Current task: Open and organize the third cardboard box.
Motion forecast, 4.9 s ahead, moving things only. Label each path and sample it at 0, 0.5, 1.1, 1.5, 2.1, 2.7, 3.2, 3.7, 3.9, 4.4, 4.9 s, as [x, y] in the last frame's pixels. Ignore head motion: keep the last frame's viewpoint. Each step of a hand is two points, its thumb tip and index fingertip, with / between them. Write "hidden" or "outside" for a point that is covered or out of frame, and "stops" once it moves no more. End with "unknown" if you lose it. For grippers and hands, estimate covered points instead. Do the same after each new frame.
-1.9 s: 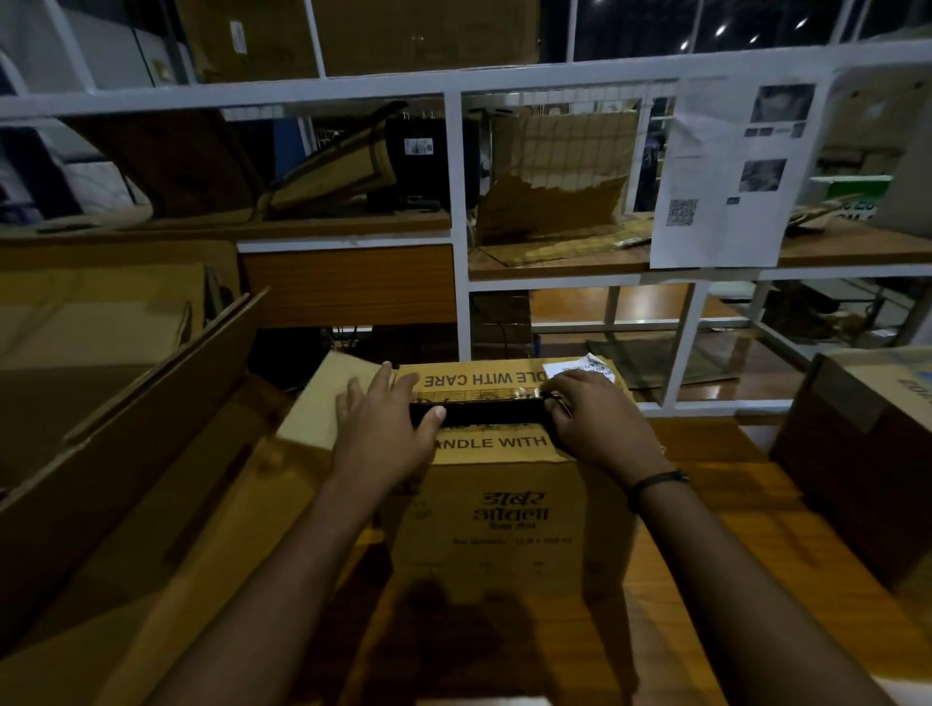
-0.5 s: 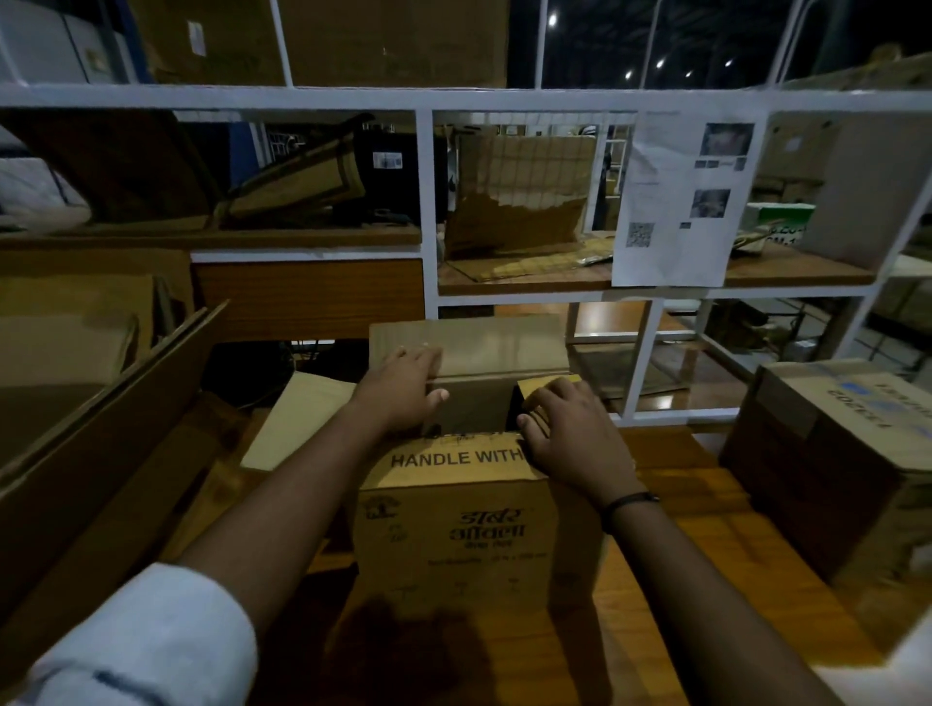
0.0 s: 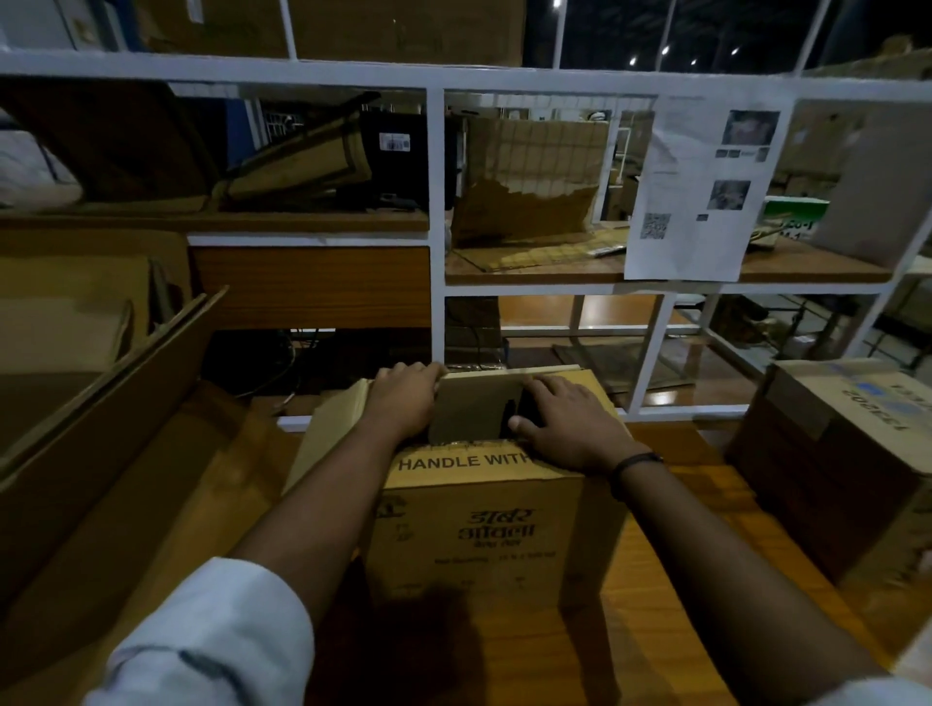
yellow Dabur cardboard box: [488, 480] [475, 484] [488, 479] [487, 482] [491, 473] [483, 472] [484, 463] [486, 462] [482, 460] [481, 471] [474, 465]
left hand: [438, 386]/[446, 367] [435, 379]/[444, 367] [435, 383]/[443, 365] [437, 384]/[443, 365] [476, 408]/[467, 407] [476, 483]/[462, 470] [456, 480]/[451, 437] [407, 492]/[396, 446] [413, 494]/[399, 445] [300, 472]/[309, 451] [402, 526]/[375, 473]
right hand: [513, 415]/[522, 378] [499, 394]/[499, 369] [575, 403]/[584, 386] [611, 433]/[600, 401] [602, 409]/[600, 382] [565, 474]/[554, 460] [527, 508]/[528, 458] [582, 501]/[576, 449] [581, 498]/[574, 443] [645, 467]/[670, 430] [544, 465]/[561, 415]

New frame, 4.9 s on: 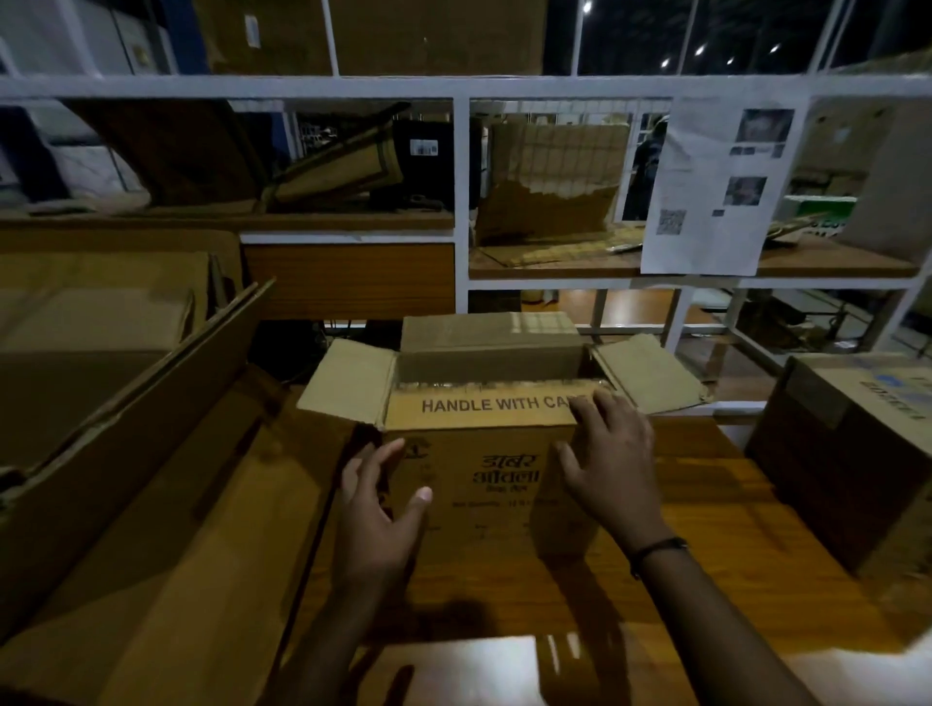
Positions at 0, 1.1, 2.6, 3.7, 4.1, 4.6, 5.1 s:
yellow Dabur cardboard box: [492, 437] [471, 434] [453, 106] outside outside outside outside
left hand: [427, 488]/[403, 440] [430, 525]/[394, 424] [350, 304]/[303, 31] outside outside outside outside
right hand: [557, 440]/[573, 395] [515, 502]/[532, 435] [526, 268]/[568, 132] outside outside outside outside

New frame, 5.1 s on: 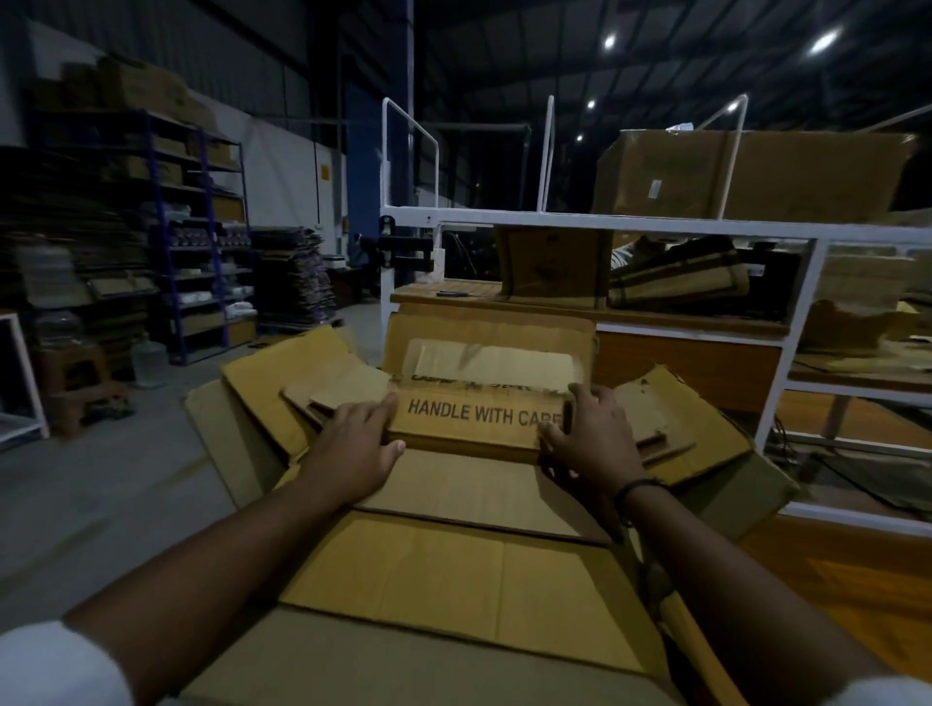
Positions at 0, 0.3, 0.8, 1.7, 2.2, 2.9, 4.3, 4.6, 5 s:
yellow Dabur cardboard box: [478, 410] [486, 410] [482, 419] [482, 425] [484, 421] [486, 423] [465, 430] [467, 415] [422, 406]
left hand: [404, 439]/[390, 388] [388, 408]/[361, 371] [407, 393]/[408, 412] [432, 442]/[384, 423] [431, 446]/[389, 420] [430, 449]/[382, 422] [478, 441]/[456, 457] [524, 428]/[494, 427] [733, 363]/[722, 364]
right hand: [540, 424]/[564, 393] [561, 384]/[588, 366] [489, 492]/[497, 455] [522, 449]/[555, 438] [475, 472]/[485, 433] [521, 444]/[569, 431] [506, 420]/[529, 390] [552, 406]/[572, 371] [708, 401]/[711, 377]

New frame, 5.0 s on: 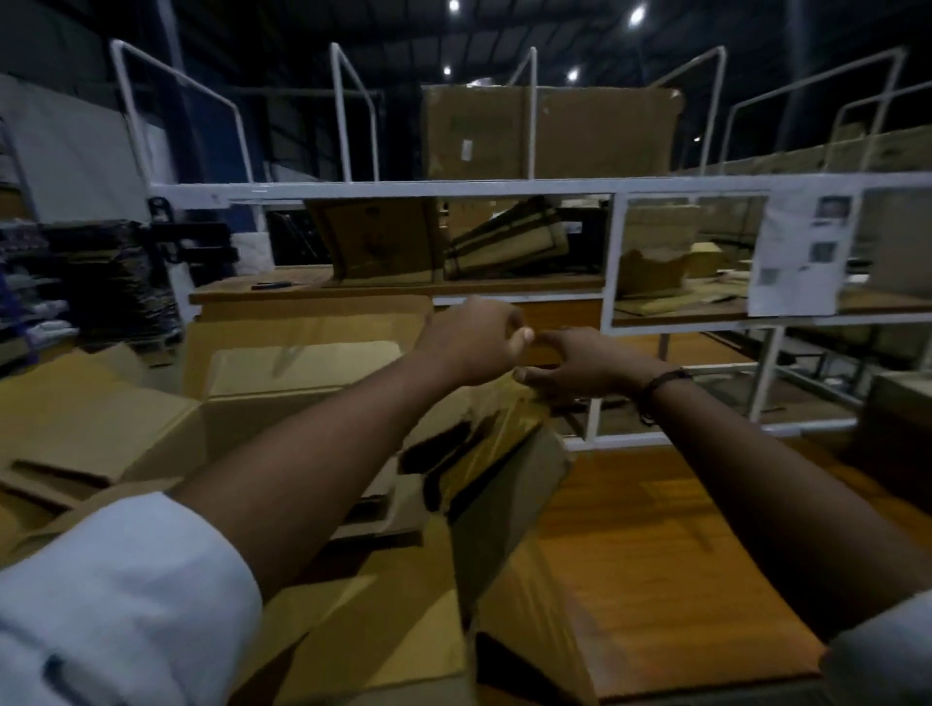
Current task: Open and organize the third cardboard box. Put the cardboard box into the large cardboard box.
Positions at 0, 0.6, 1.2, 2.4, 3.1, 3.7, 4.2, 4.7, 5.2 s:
brown Aveeno cardboard box: [900, 429] [900, 429] [900, 429] outside outside [887, 433] [876, 429] [860, 398] [857, 421]
left hand: [531, 330]/[526, 331] [785, 450]/[768, 400] [849, 505]/[820, 464] outside/[898, 374] [873, 402]/[837, 391] [818, 446]/[771, 426] [792, 515]/[736, 486] [773, 479]/[710, 453] [766, 499]/[709, 491]
right hand: [517, 371]/[526, 344] [831, 477]/[843, 455] outside outside outside [903, 446]/[885, 434] [880, 511]/[902, 465] [868, 476]/[890, 423] [872, 508]/[899, 465]

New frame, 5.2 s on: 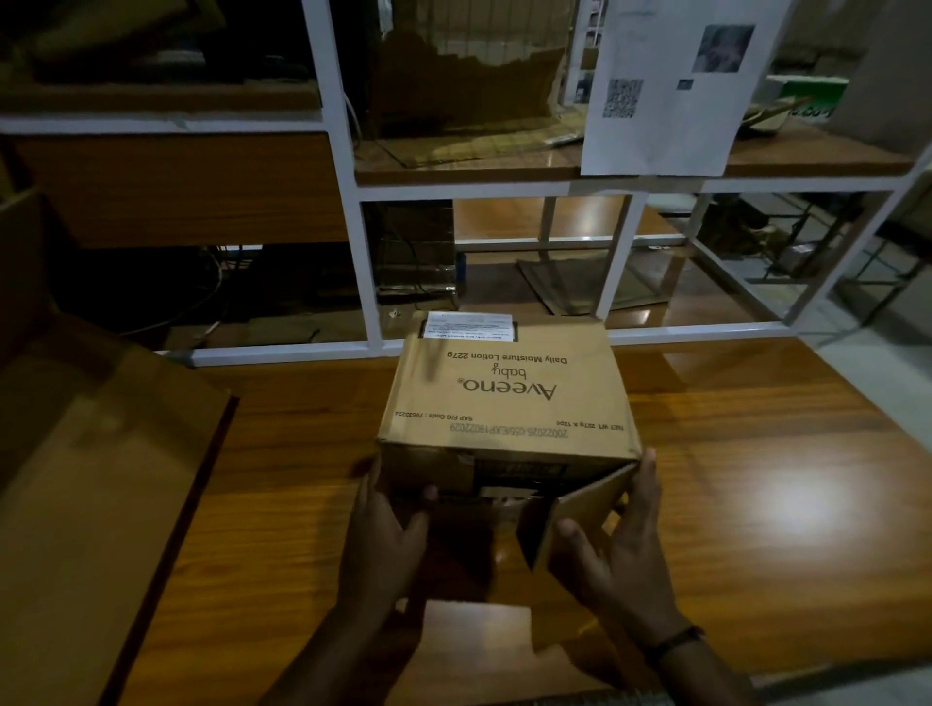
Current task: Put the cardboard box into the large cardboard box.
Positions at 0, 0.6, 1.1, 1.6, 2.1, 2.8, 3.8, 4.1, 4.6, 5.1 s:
brown Aveeno cardboard box: [507, 422] [534, 453] [563, 446] [553, 443] [552, 438] [572, 421] [547, 397] [546, 402] [549, 408] [592, 422]
left hand: [437, 488]/[398, 456] [464, 420]/[404, 398] [549, 429]/[532, 377] [537, 418]/[525, 384] [535, 419]/[522, 388] [541, 376]/[522, 301] [505, 501]/[512, 437] [502, 482]/[500, 407] [474, 443]/[432, 403] [466, 450]/[471, 399]
right hand: [567, 519]/[652, 445] [578, 409]/[597, 358] [559, 457]/[546, 403] [610, 469]/[606, 402] [655, 412]/[641, 397] [566, 442]/[578, 335] [556, 479]/[554, 425] [563, 459]/[557, 410] [607, 435]/[606, 423] [472, 469]/[462, 417]

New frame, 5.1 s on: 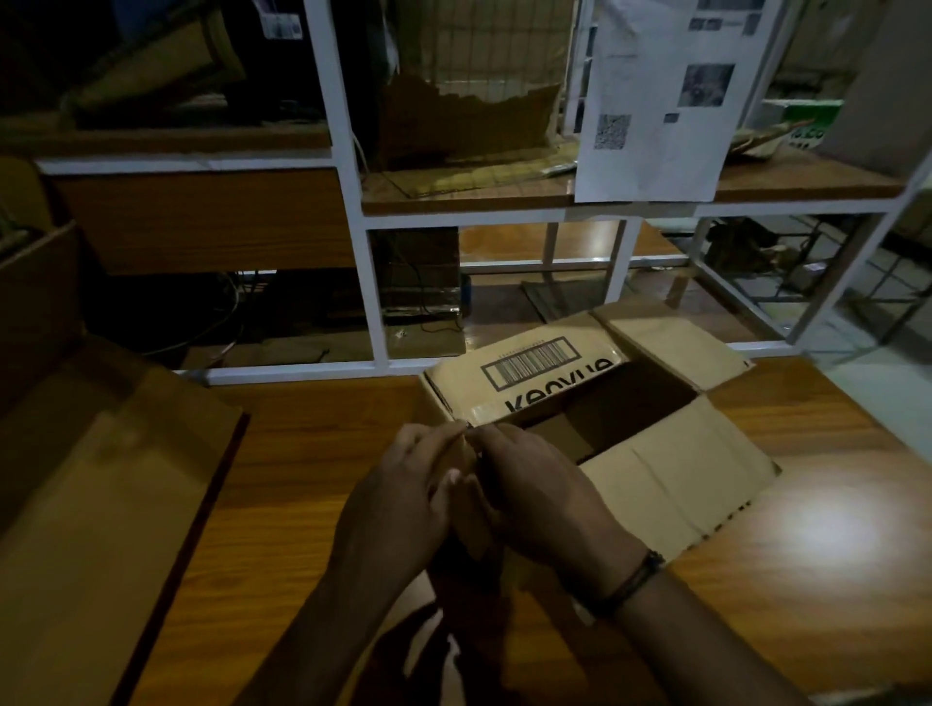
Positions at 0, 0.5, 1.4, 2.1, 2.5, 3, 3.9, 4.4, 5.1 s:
brown Aveeno cardboard box: [568, 437] [546, 433] [546, 415] [550, 419] [553, 416] [554, 414] [545, 417] [551, 411] [539, 413]
left hand: [459, 465]/[464, 416] [491, 491]/[490, 457] [503, 433]/[480, 373] [503, 447]/[504, 415] [524, 459]/[516, 438] [522, 457]/[522, 437] [467, 426]/[476, 420] [549, 488]/[545, 453] [474, 467]/[481, 456]
right hand: [464, 483]/[456, 433] [555, 502]/[540, 485] [554, 501]/[504, 446] [584, 503]/[571, 445] [587, 511]/[581, 443] [554, 478]/[546, 440] [686, 472]/[641, 454] [562, 521]/[541, 464] [643, 487]/[623, 448]

